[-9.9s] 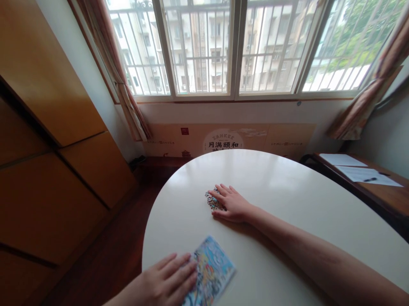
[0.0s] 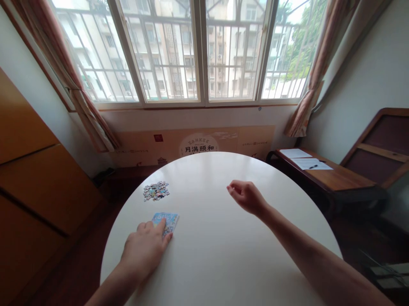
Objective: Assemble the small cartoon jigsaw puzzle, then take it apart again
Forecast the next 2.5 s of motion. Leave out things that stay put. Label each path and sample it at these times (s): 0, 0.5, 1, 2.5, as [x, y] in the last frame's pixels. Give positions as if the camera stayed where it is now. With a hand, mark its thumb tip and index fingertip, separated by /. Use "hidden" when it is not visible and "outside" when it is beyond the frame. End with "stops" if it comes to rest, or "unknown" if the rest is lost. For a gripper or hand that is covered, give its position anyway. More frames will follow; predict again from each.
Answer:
blue Bluey picture card: [163, 227] [175, 260] [188, 250] [228, 288]
left hand: [167, 231]/[163, 222] [199, 227]/[200, 224] [195, 254]/[201, 227] outside
right hand: [229, 186]/[234, 194] [230, 203]/[232, 206] stops

